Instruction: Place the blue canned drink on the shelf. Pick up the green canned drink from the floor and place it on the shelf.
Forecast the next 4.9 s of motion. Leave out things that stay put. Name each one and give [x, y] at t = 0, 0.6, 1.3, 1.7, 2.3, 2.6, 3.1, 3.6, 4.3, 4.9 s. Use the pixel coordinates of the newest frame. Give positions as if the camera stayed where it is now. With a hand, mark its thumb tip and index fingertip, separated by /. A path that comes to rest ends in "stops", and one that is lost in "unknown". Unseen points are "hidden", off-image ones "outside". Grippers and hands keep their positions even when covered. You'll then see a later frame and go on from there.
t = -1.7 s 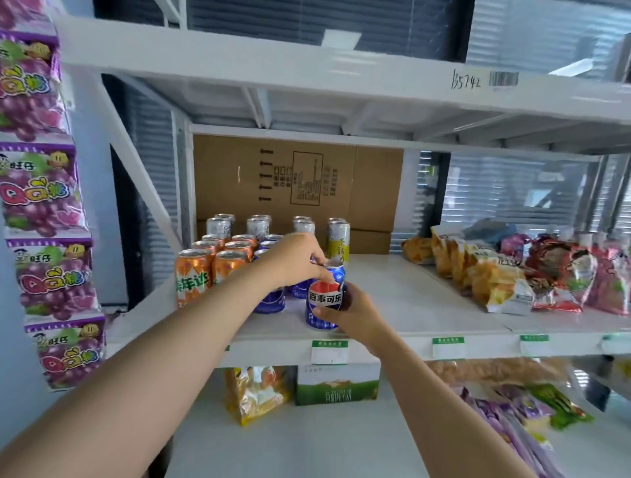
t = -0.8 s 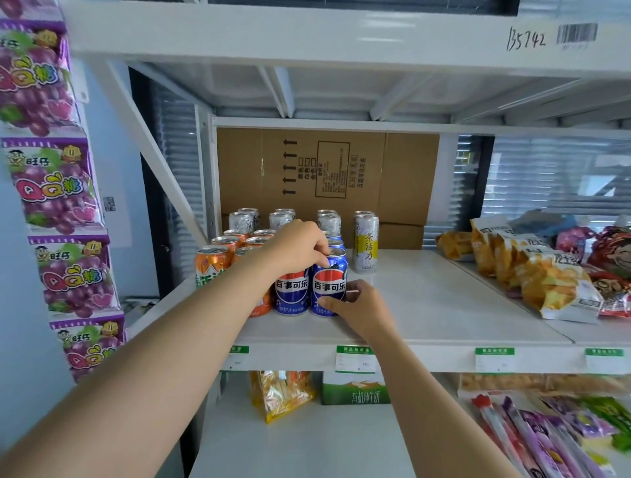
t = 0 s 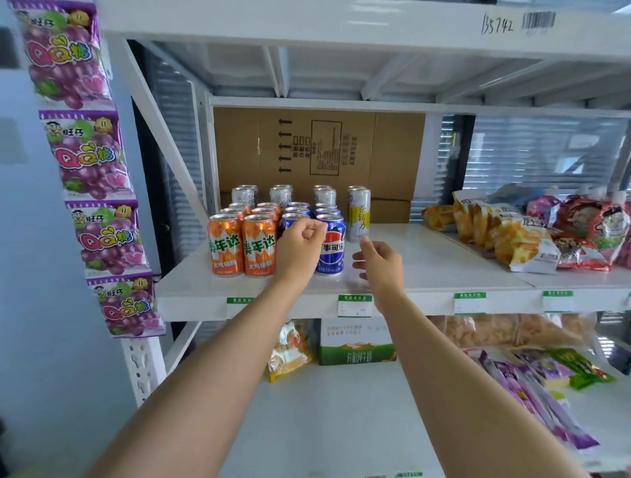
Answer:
green 7UP can: hidden hidden outside outside outside outside outside outside [262, 428] [348, 261]
left hand: [323, 222]/[323, 227] [368, 315]/[376, 326] outside outside outside outside outside outside [227, 427]/[246, 446] [324, 241]/[328, 239]
right hand: [366, 236]/[360, 244] [407, 330]/[397, 338] outside outside outside outside outside outside [268, 412]/[265, 399] [338, 240]/[342, 233]

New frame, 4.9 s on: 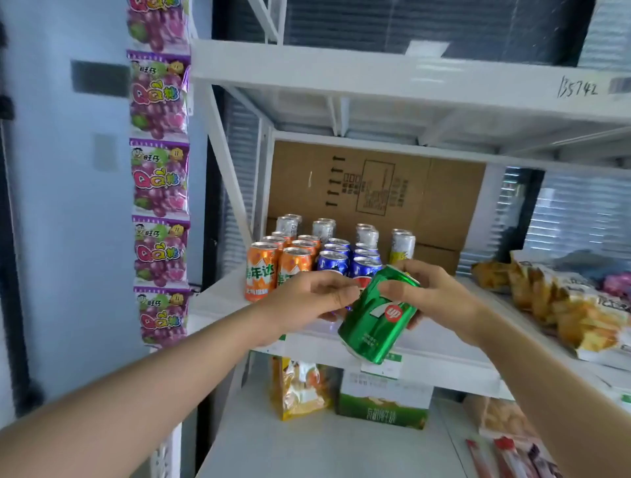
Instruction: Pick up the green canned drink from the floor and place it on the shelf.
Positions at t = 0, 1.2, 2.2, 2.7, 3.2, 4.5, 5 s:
green 7UP can: [380, 315] [424, 308] [395, 277] stops
left hand: [357, 290]/[362, 288] [436, 282]/[439, 276] [395, 258]/[401, 253] [391, 257]/[398, 251] [391, 257]/[398, 251] [314, 383]/[321, 392] outside
right hand: [372, 292]/[378, 284] [424, 328]/[432, 300] [386, 288]/[402, 279] [390, 291]/[401, 280] [391, 289]/[405, 282] [380, 402]/[372, 403] outside

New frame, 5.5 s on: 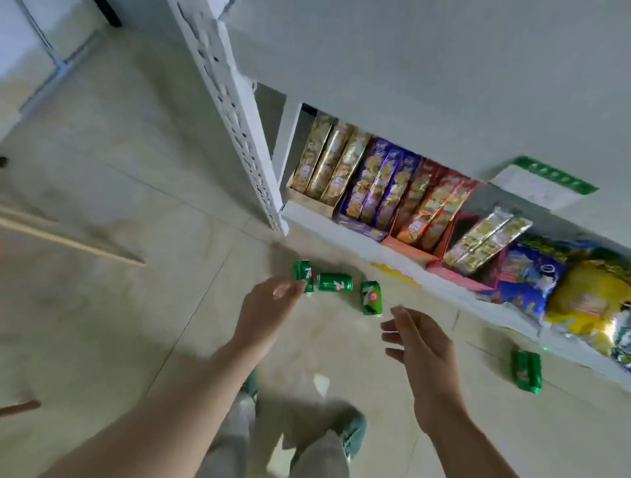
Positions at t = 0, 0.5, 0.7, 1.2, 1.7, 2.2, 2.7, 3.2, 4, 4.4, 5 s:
green 7UP can: [304, 276] [304, 276] [304, 276] [299, 281] [283, 281] [290, 246] hidden hidden hidden hidden hidden
left hand: [305, 280]/[304, 294] [297, 285]/[293, 288] [301, 273]/[289, 277] [310, 269]/[303, 272] [293, 269]/[291, 266] [315, 208]/[317, 203] unknown
right hand: [398, 308]/[387, 316] [341, 289]/[337, 296] [333, 277]/[328, 284] [331, 273]/[326, 284] [322, 269]/[316, 279] [337, 219]/[318, 244] unknown

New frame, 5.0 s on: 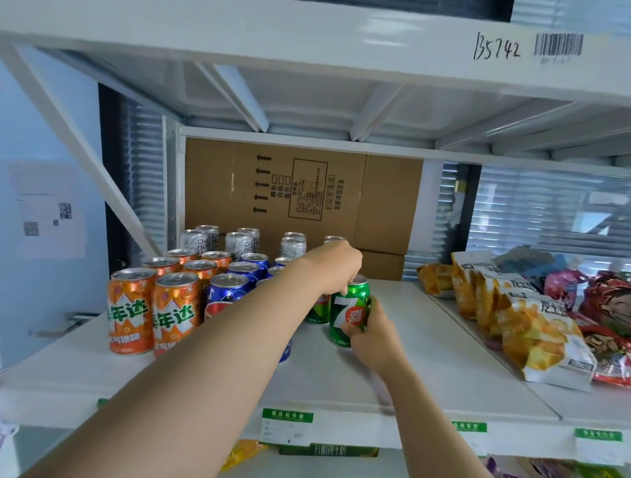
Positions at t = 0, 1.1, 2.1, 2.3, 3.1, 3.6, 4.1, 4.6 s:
green 7UP can: [349, 312] [353, 297] [354, 288] stops
left hand: [340, 284]/[336, 276] [349, 275]/[354, 266] [336, 252]/[340, 248] [329, 235]/[331, 229] outside outside outside outside
right hand: [344, 326]/[357, 298] [350, 311]/[363, 295] [384, 282]/[371, 295] [381, 260]/[367, 279] outside outside outside outside

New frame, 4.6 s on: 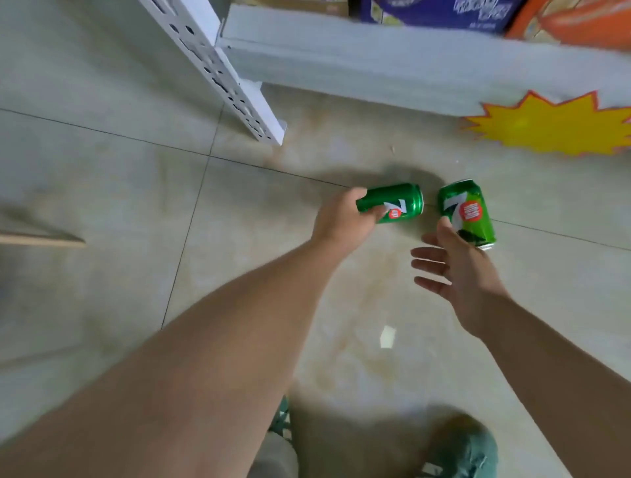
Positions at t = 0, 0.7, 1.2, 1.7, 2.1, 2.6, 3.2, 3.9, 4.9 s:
green 7UP can: [390, 203] [373, 205] hidden hidden hidden hidden hidden hidden hidden
left hand: [384, 206]/[369, 194] [384, 208]/[367, 220] unknown
right hand: [438, 219]/[418, 238] [434, 194]/[409, 212] unknown

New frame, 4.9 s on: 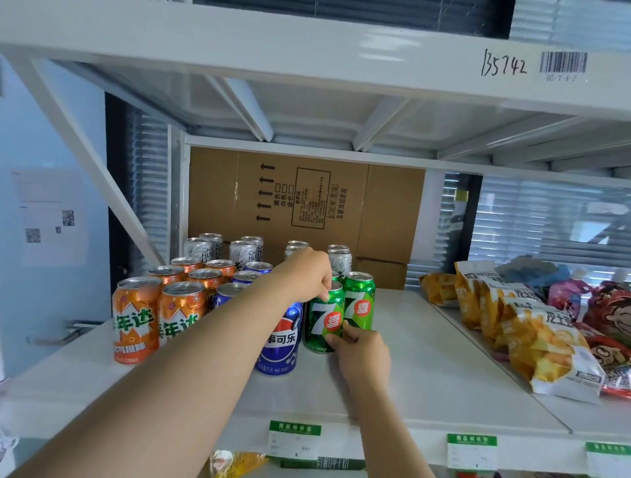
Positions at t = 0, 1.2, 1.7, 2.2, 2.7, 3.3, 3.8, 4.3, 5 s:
left hand: [329, 293]/[330, 283] [318, 324]/[323, 330] outside outside outside outside outside outside outside
right hand: [329, 333]/[341, 321] [359, 338]/[347, 347] outside outside outside outside outside outside outside

